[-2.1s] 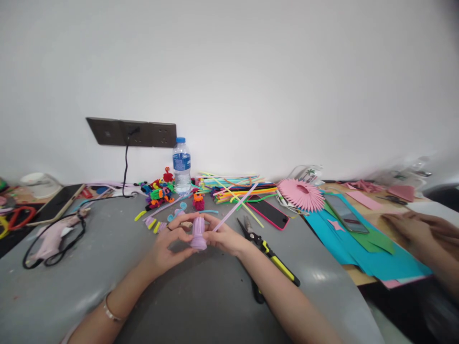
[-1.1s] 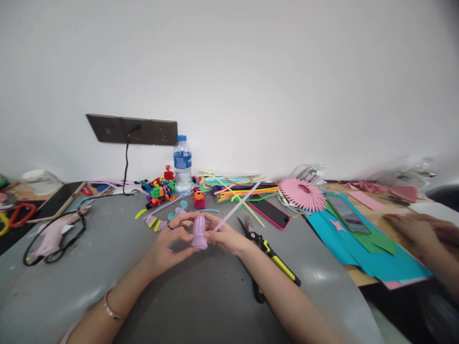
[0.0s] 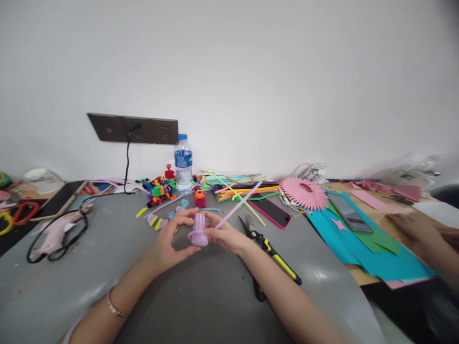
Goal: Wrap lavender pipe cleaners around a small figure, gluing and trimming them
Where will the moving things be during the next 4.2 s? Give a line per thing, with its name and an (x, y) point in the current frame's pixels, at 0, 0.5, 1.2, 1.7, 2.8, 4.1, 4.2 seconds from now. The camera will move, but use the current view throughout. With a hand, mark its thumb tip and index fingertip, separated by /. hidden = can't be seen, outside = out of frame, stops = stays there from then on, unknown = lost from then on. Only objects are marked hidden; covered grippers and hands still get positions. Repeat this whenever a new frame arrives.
lavender pipe-cleaner figure with a long tail: (199, 231) (200, 231) (200, 231) (201, 231) (189, 219) (200, 235) (201, 238)
left hand: (197, 245)/(193, 226) (196, 242)/(196, 235) (197, 243)/(198, 235) (197, 243)/(198, 234) (186, 231)/(180, 221) (189, 230)/(197, 222) (188, 235)/(197, 225)
right hand: (203, 233)/(196, 219) (203, 233)/(196, 218) (204, 234)/(195, 218) (204, 232)/(197, 217) (208, 223)/(206, 222) (206, 212)/(208, 210) (203, 213)/(203, 213)

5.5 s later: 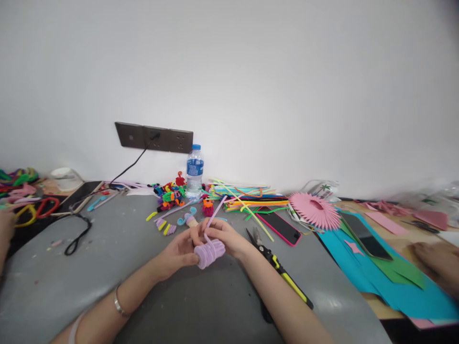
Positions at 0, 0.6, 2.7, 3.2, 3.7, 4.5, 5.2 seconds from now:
lavender pipe-cleaner figure with a long tail: (209, 253) (197, 223) (194, 222) (192, 225) (193, 227) (196, 230) (196, 232)
black and yellow snips: (272, 262) (272, 262) hidden hidden (220, 271) (224, 268) (228, 269)
left hand: (197, 258)/(200, 250) (194, 234)/(190, 230) (190, 233)/(189, 232) (189, 239)/(190, 238) (191, 241)/(189, 233) (194, 243)/(188, 225) (196, 244)/(193, 239)
right hand: (205, 232)/(204, 233) (210, 217)/(206, 219) unknown

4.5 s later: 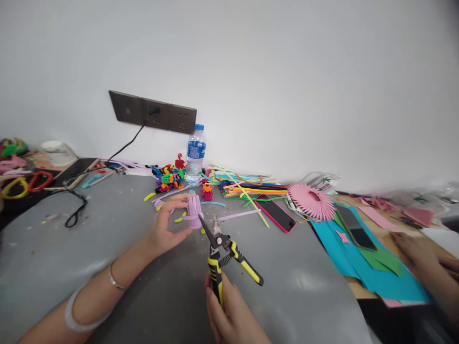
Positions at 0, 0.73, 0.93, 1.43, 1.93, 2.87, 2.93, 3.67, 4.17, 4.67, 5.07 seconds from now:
left hand: (192, 224)/(187, 206) (194, 225)/(191, 220) (194, 225)/(193, 224) stops
right hand: (201, 287)/(201, 292) (208, 290)/(209, 293) (205, 291)/(207, 294) (202, 293)/(207, 298) (204, 293)/(209, 300) (206, 294)/(204, 302) (207, 296)/(201, 303) unknown

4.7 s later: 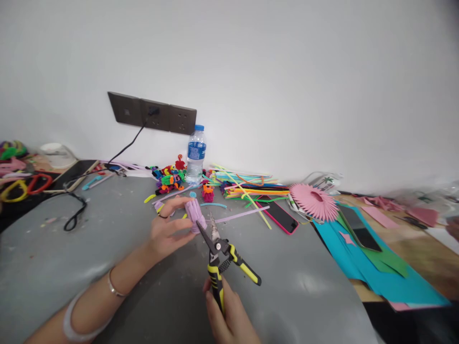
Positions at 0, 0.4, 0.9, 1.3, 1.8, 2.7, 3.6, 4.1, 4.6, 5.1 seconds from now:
lavender pipe-cleaner figure with a long tail: (196, 215) (196, 215) (196, 215) (197, 215) (198, 214) (200, 216) (201, 220) (201, 221) (200, 225) (201, 227)
left hand: (193, 226)/(195, 228) (193, 228)/(194, 228) (193, 227)/(195, 227) (194, 227)/(194, 227) (193, 226)/(196, 228) (194, 227)/(198, 230) (194, 233)/(199, 235) (194, 234)/(201, 234) (196, 242)/(189, 219) (195, 242)/(203, 243)
right hand: (206, 294)/(201, 293) (207, 294)/(200, 295) (204, 292)/(200, 296) (206, 290)/(199, 295) (204, 293)/(199, 295) (226, 260)/(209, 269) (227, 263)/(212, 272) (226, 266)/(211, 273) (228, 263)/(214, 276) (231, 264)/(216, 278)

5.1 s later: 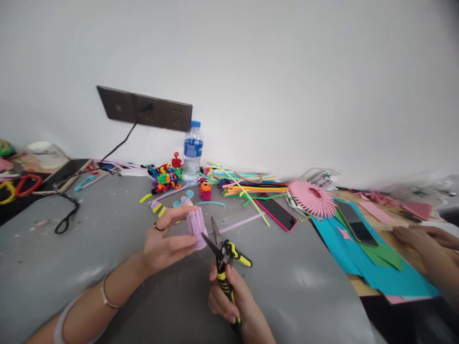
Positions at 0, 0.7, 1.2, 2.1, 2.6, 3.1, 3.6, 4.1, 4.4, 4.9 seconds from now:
black and yellow snips: (224, 256) (237, 259) (227, 255) (227, 253) (226, 250) stops
right hand: (229, 264)/(214, 279) (238, 269)/(220, 278) (226, 266)/(211, 276) (225, 260)/(211, 272) (226, 258)/(213, 272) (226, 258)/(212, 271) stops

